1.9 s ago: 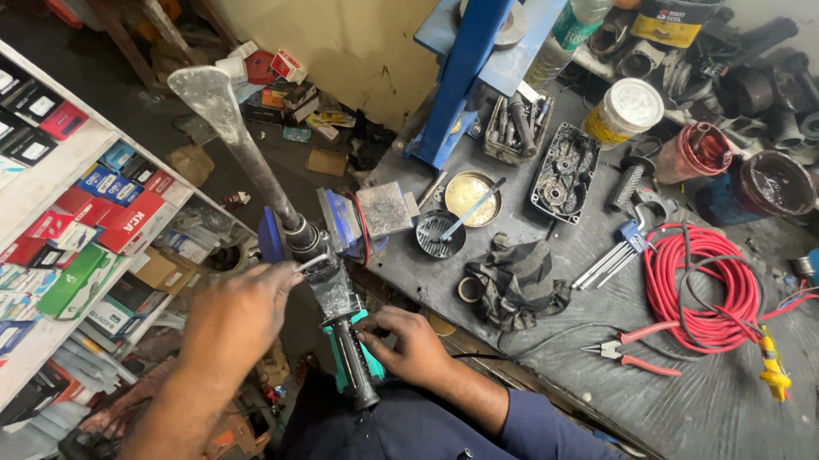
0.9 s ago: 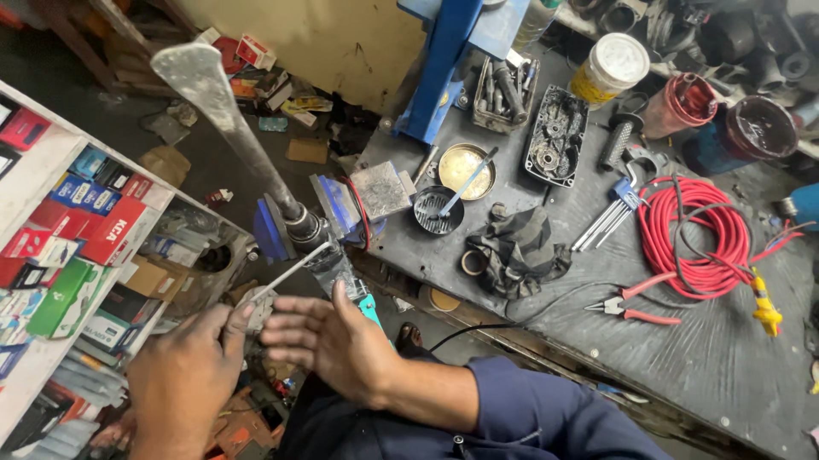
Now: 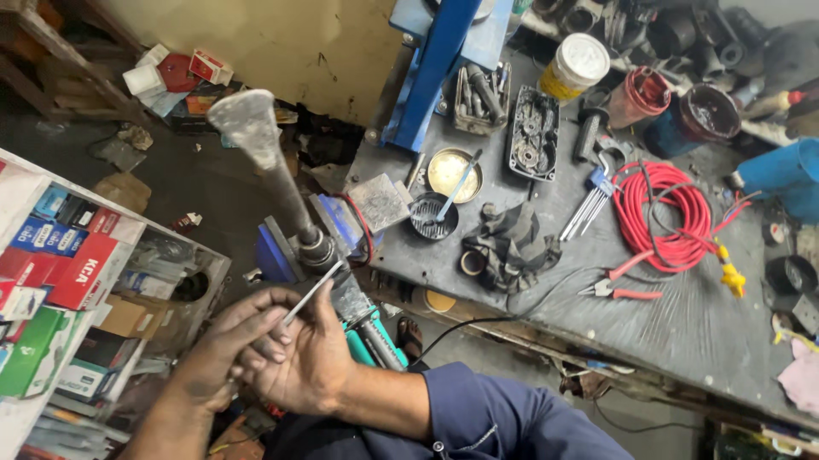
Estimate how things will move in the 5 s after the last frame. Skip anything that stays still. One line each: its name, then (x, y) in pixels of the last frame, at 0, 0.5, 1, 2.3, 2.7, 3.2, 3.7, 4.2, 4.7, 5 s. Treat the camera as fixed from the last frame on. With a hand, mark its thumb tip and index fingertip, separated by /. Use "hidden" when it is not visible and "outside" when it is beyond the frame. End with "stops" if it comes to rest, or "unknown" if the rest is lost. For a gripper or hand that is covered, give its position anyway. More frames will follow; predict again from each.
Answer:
silver L-shaped hex key: (307, 296) (299, 302) (307, 303) (387, 293) (391, 287) (394, 282) (417, 289) hidden hidden hidden
left hand: (275, 312)/(295, 302) (278, 331)/(285, 314) (302, 336)/(300, 319) (386, 316)/(385, 301) (328, 344)/(319, 325) (372, 332)/(378, 300) (395, 296)/(408, 285) (403, 294)/(405, 289) (397, 278)/(396, 261) (387, 262)/(384, 250)
right hand: (332, 285)/(289, 339) (323, 279)/(286, 338) (327, 279)/(281, 338) (401, 292)/(406, 318) (423, 318)/(424, 320) (416, 307)/(428, 298) (429, 294)/(433, 291) (418, 295)/(423, 295) (412, 275)/(419, 276) (404, 259)/(406, 252)

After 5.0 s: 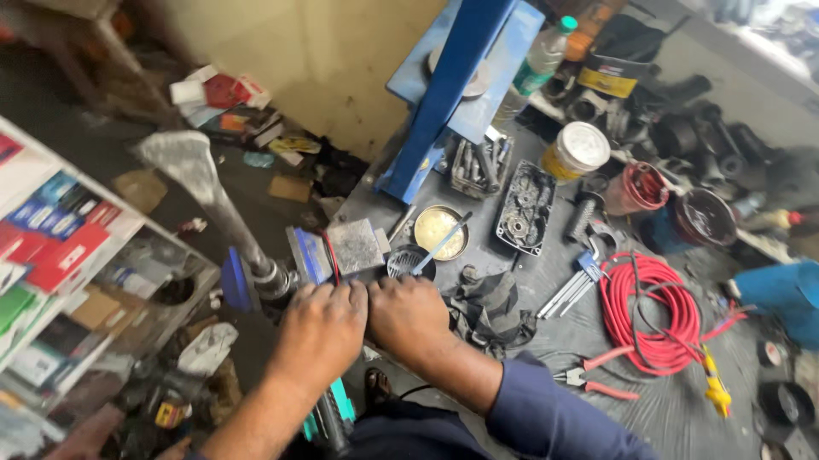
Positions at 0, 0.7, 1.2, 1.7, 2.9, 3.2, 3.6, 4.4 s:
left hand: (354, 307)/(354, 294) (345, 283)/(340, 272) (337, 257)/(336, 261) (337, 403)/(303, 369) outside/(285, 373) outside/(324, 370) (378, 421)/(360, 380) (357, 416)/(373, 393)
right hand: (375, 307)/(378, 300) (366, 274)/(365, 269) (344, 246)/(348, 242) (346, 267)/(351, 249) (345, 264)/(347, 248) (344, 263)/(338, 247) (343, 268)/(345, 250) (339, 266)/(353, 252)

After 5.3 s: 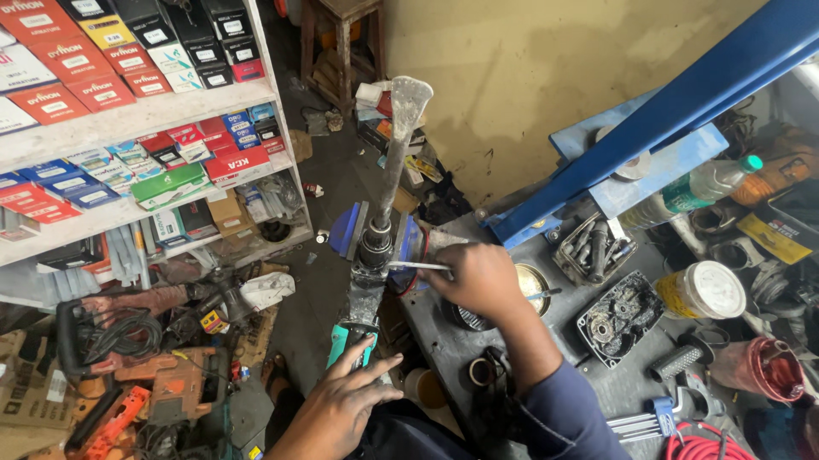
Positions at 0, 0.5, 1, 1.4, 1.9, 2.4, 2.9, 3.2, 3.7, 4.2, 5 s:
silver L-shaped hex key: (429, 266) (394, 293) (395, 308) (353, 280) (357, 274) (357, 275) (341, 274) (328, 274) (342, 271) stops
left hand: (368, 409)/(392, 400) (377, 404)/(393, 382) (356, 346)/(354, 324) (327, 287)/(332, 271) (329, 275)/(336, 263) (326, 280)/(334, 268) (295, 276)/(291, 269) (268, 277)/(267, 264) (276, 205)/(306, 226) (332, 240)/(348, 271) (333, 266)/(340, 276)
right hand: (427, 275)/(441, 269) (421, 306)/(412, 321) (361, 347)/(356, 324) (324, 348)/(351, 300) (336, 330)/(400, 293) (335, 328)/(399, 289) (351, 316)/(328, 298) (374, 289)/(311, 251) (376, 277)/(309, 279) (376, 283)/(306, 288) (375, 264)/(311, 262)

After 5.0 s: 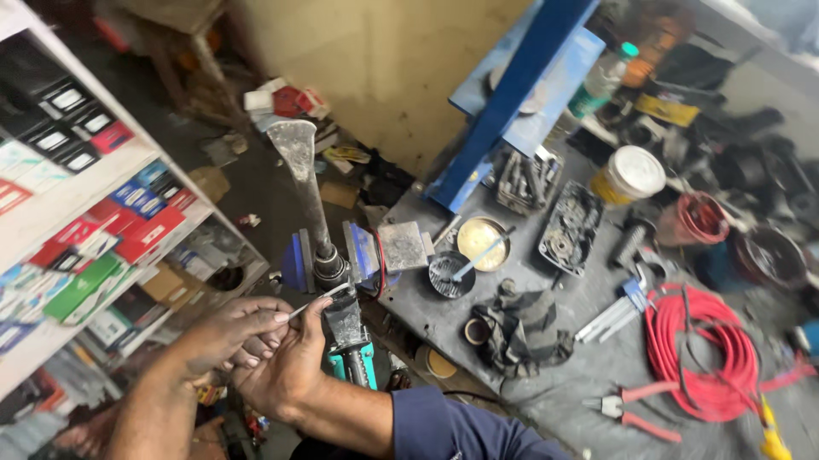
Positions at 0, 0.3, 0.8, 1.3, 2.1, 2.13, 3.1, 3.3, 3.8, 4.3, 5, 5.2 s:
silver L-shaped hex key: (307, 305) (301, 313) (326, 346) (359, 327) (402, 337) (402, 332) hidden hidden hidden hidden (376, 247) (328, 344)
left hand: (293, 308)/(306, 311) (287, 318)/(299, 314) (322, 380)/(323, 377) (373, 352)/(376, 345) (379, 328)/(391, 317) (380, 328)/(392, 317) (401, 319)/(402, 320) (406, 309)/(407, 306) (393, 265)/(394, 271) (385, 253)/(380, 249) (362, 396)/(353, 394) (354, 350)/(357, 333)
right hand: (334, 287)/(269, 318) (326, 283)/(266, 325) (333, 322)/(349, 381) (369, 319)/(414, 348) (399, 379)/(416, 346) (397, 372)/(415, 346) (422, 337)/(427, 338) (426, 314)/(428, 307) (406, 253)/(400, 243) (388, 239)/(382, 230) (400, 269)/(416, 269) (380, 363)/(377, 350)

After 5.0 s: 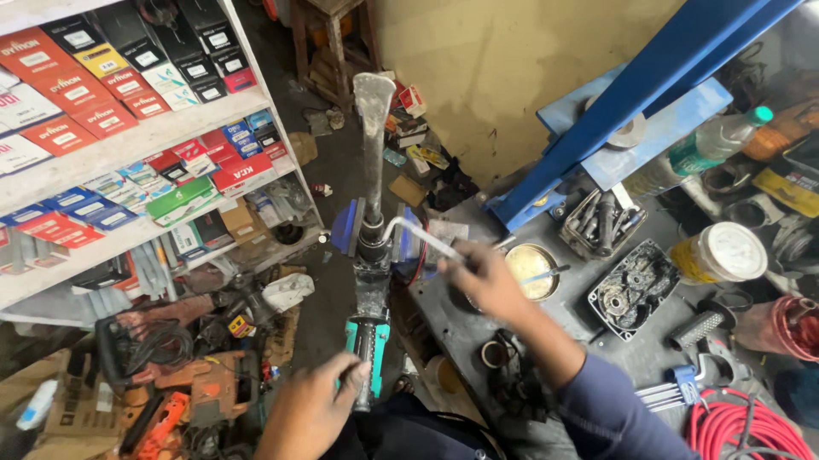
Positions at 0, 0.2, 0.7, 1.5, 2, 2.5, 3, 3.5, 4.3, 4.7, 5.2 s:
silver L-shaped hex key: (429, 239) (356, 309) (373, 272) (381, 265) (385, 266) (346, 285) (356, 279) (363, 284) (358, 276) (352, 278) (359, 280)
left hand: (369, 371)/(362, 366) (376, 323)/(384, 309) (360, 282)/(361, 270) (370, 270)/(368, 266) (377, 274)/(363, 279) (297, 305)/(292, 308) (269, 227)/(320, 246) (340, 281)/(354, 289) (335, 314)/(355, 259) (239, 229)/(232, 147) (253, 236)/(317, 219)
right hand: (444, 267)/(459, 273) (396, 345)/(397, 333) (406, 321)/(413, 299) (392, 318)/(400, 297) (396, 308)/(402, 293) (395, 290)/(333, 277) (380, 280)/(327, 306) (378, 280)/(328, 315) (373, 264)/(329, 291) (381, 268)/(328, 306) (376, 278)/(329, 310)

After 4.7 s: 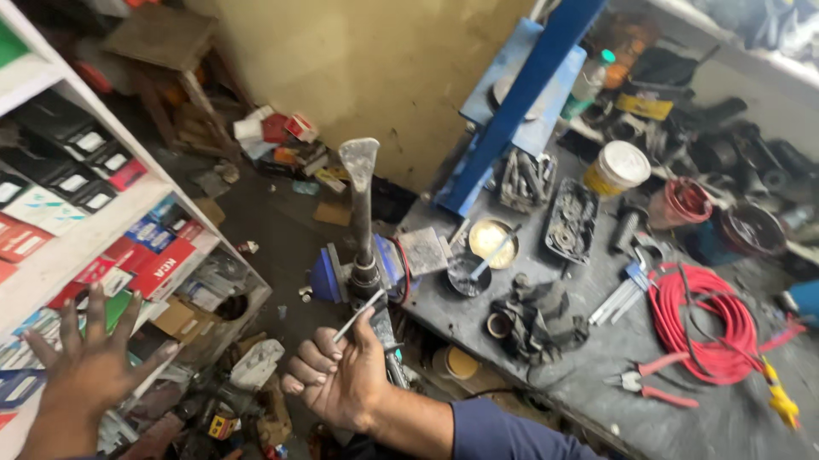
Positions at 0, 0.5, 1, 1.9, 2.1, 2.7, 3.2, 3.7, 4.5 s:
silver L-shaped hex key: (351, 322) (356, 322) (352, 329) (400, 320) (405, 314) (418, 307) (438, 313) hidden hidden
left hand: (210, 331)/(163, 251) (241, 329)/(287, 284) (335, 357)/(341, 340) (437, 337)/(410, 339) (439, 318)/(412, 315) (421, 349)/(393, 318) (442, 324)/(438, 296) (437, 314)/(435, 313) (424, 304)/(424, 303)
right hand: (370, 301)/(342, 359) (369, 311)/(343, 363) (362, 318)/(338, 367) (404, 320)/(443, 336) (404, 312)/(452, 313) (447, 329)/(445, 318) (441, 318)/(450, 278) (450, 312)/(460, 296) (443, 307)/(443, 301)

